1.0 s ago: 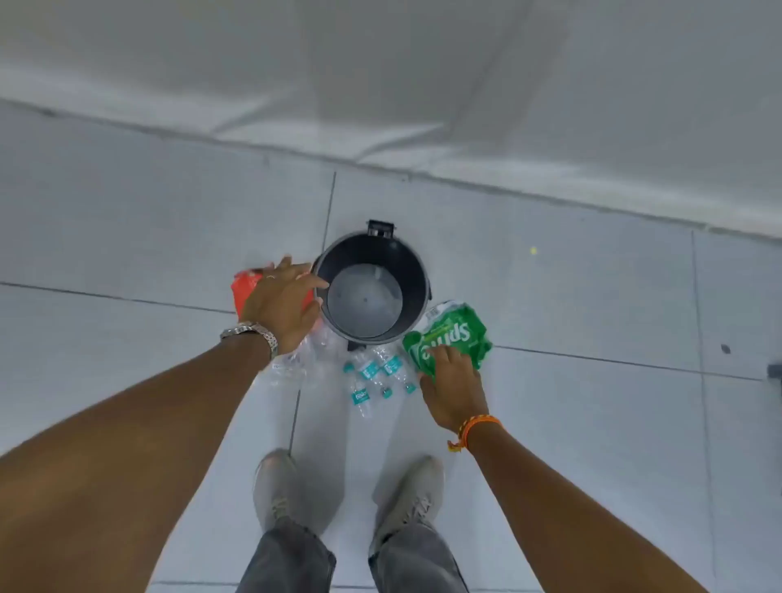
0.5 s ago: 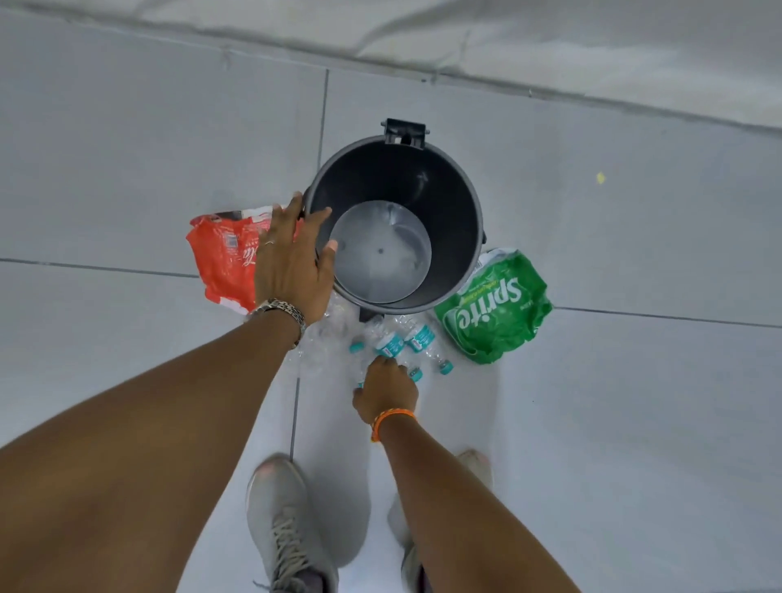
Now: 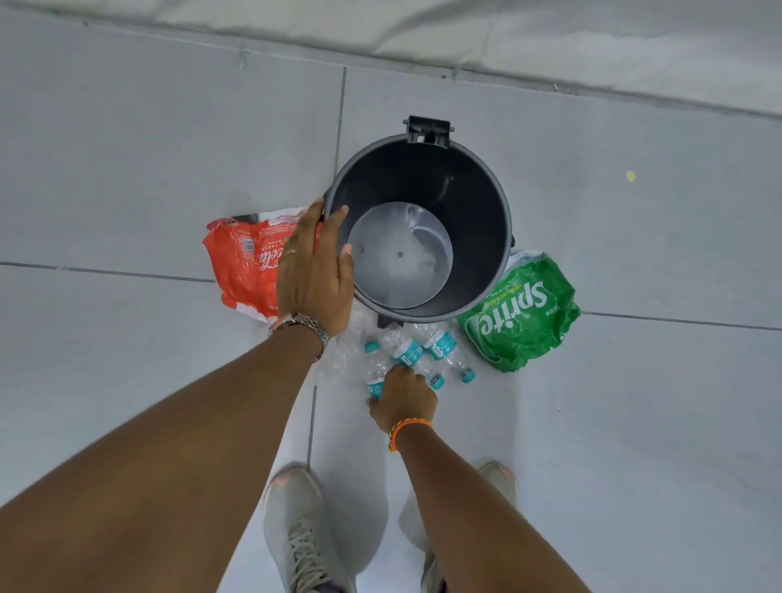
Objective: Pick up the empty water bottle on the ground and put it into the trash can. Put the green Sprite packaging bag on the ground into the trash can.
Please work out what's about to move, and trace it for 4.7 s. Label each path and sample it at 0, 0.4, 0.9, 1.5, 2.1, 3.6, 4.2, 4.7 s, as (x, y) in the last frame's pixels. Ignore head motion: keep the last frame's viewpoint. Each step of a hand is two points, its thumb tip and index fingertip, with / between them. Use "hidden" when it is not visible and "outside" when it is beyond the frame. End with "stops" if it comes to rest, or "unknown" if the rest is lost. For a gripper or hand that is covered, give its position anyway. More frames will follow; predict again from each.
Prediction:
small clear water bottle with teal label: (378, 383) (441, 372) (462, 286) stops
small clear water bottle with teal label: (409, 353) (409, 353) (409, 353) (403, 357) (475, 291) (432, 239) stops
small clear water bottle with teal label: (444, 346) (444, 346) (444, 346) (444, 346) (444, 346) (499, 335) (381, 250) (381, 250)
right hand: (374, 397)/(399, 375) (418, 394)/(430, 392) (455, 267)/(465, 265) (406, 381)/(419, 346) (457, 319)/(477, 293) (486, 345)/(498, 329) (536, 313)/(552, 313) (503, 345)/(513, 349)

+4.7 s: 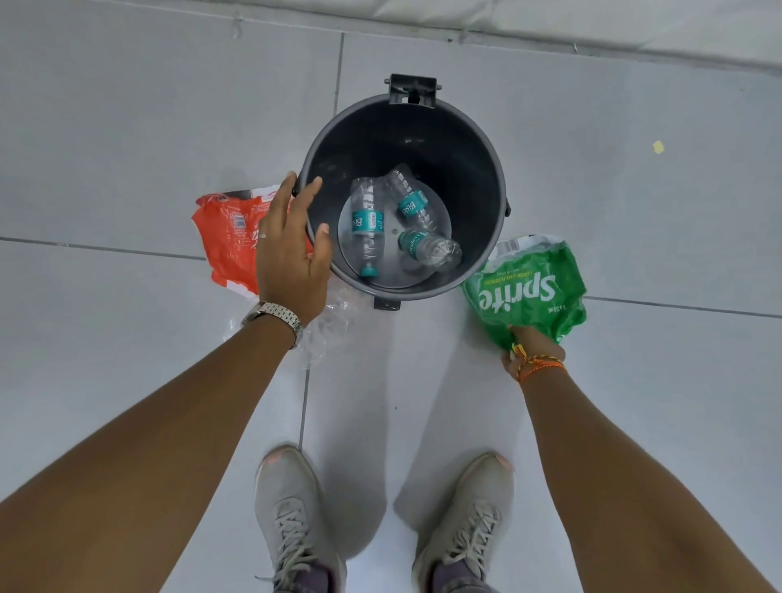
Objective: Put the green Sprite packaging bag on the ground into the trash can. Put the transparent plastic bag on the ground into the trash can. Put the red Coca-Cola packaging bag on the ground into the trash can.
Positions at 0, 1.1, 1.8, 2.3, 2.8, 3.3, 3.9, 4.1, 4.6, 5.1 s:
green Sprite packaging bag: (525, 291) (377, 210) (399, 229) (399, 229) (399, 229) (399, 229) (399, 229) (399, 229) (399, 229) hidden
transparent plastic bag: (318, 328) (318, 328) (318, 328) (294, 313) (395, 96) (384, 210) (384, 210) (384, 210) (384, 210) hidden
red Coca-Cola packaging bag: (242, 238) (242, 238) (242, 238) (242, 238) (242, 238) (242, 238) (242, 238) (245, 228) (368, 91) (402, 175)
left hand: (322, 220)/(313, 182) (323, 235)/(312, 175) (295, 292)/(288, 259) (321, 342)/(300, 322) (427, 242)/(406, 176) (349, 191)/(359, 192) (295, 334)/(290, 305) (288, 315)/(261, 280) (408, 285)/(373, 233) (402, 252)/(386, 177)
right hand: (504, 330)/(515, 334) (403, 227)/(416, 210) (504, 154)/(492, 150) (512, 188)/(498, 200) (514, 187)/(498, 206) (516, 185)/(497, 212) (515, 187)/(500, 219) (515, 188)/(500, 220) (536, 189)/(508, 195) (404, 245)/(424, 180)

